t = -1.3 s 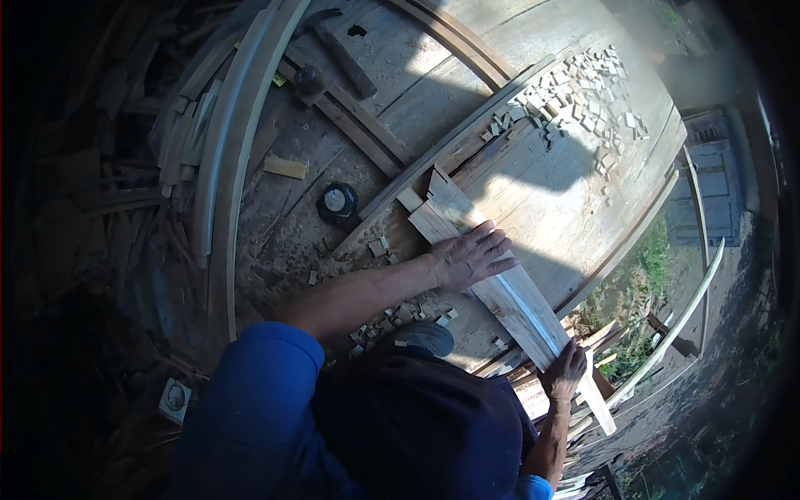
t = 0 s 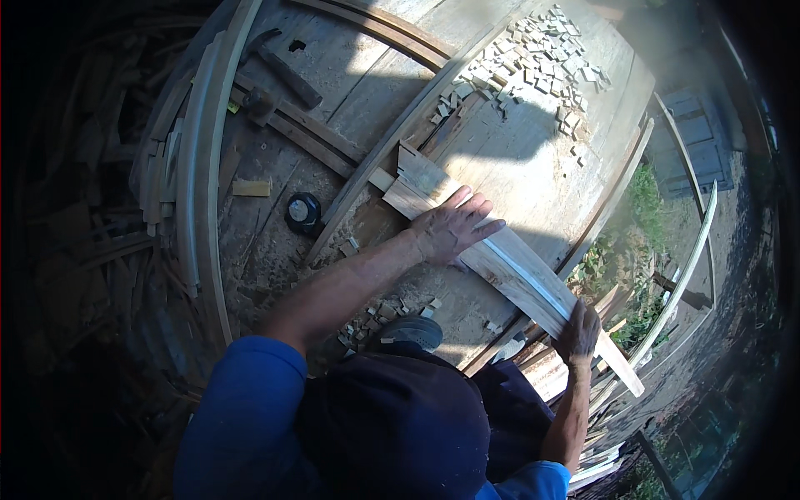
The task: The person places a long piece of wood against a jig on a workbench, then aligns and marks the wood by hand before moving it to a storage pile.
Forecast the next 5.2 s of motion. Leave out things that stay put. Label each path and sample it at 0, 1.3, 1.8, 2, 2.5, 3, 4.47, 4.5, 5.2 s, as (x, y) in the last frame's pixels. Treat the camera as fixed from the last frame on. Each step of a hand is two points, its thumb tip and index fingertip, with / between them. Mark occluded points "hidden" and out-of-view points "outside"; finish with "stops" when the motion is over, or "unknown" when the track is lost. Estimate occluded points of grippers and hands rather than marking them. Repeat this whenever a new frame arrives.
bundle of long wooden boards: (498, 250) (499, 255) (505, 248) (507, 243) (517, 234) (520, 232) (488, 259) stops
left hand: (467, 255)/(503, 221) (475, 260)/(505, 228) (481, 253)/(512, 218) (482, 251)/(512, 215) (488, 240)/(521, 204) (489, 235)/(523, 202) (462, 254)/(492, 232) stops
right hand: (566, 329)/(583, 300) (569, 331)/(585, 303) (570, 330)/(589, 297) (574, 325)/(592, 293) (577, 321)/(600, 284) (574, 321)/(601, 283) (560, 336)/(576, 308) stops

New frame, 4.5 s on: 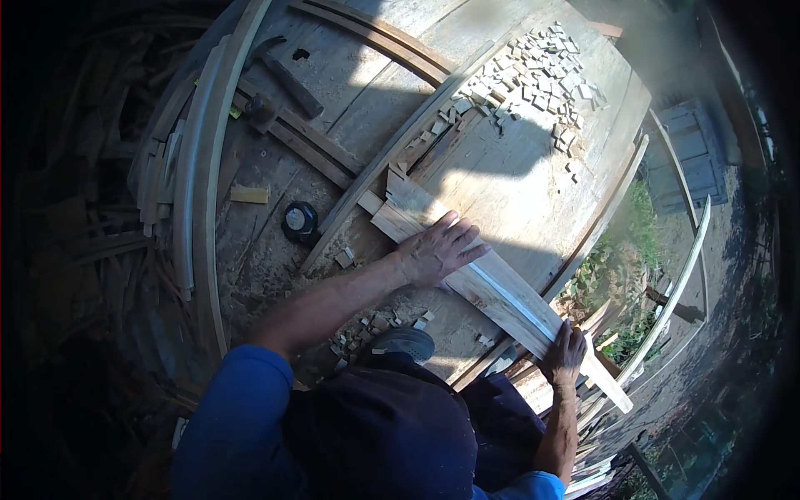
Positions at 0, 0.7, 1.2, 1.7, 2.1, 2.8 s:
bundle of long wooden boards: (481, 272) (483, 270) (484, 269) (489, 261) (495, 255) (506, 245)
left hand: (455, 267)/(485, 246) (455, 269)/(487, 243) (456, 274)/(488, 241) (459, 273)/(496, 231) (465, 269)/(502, 226) (472, 252)/(509, 212)
right hand: (551, 349)/(568, 321) (544, 350)/(568, 321) (549, 347)/(570, 316) (560, 337)/(576, 310) (563, 333)/(582, 304) (569, 323)/(589, 293)

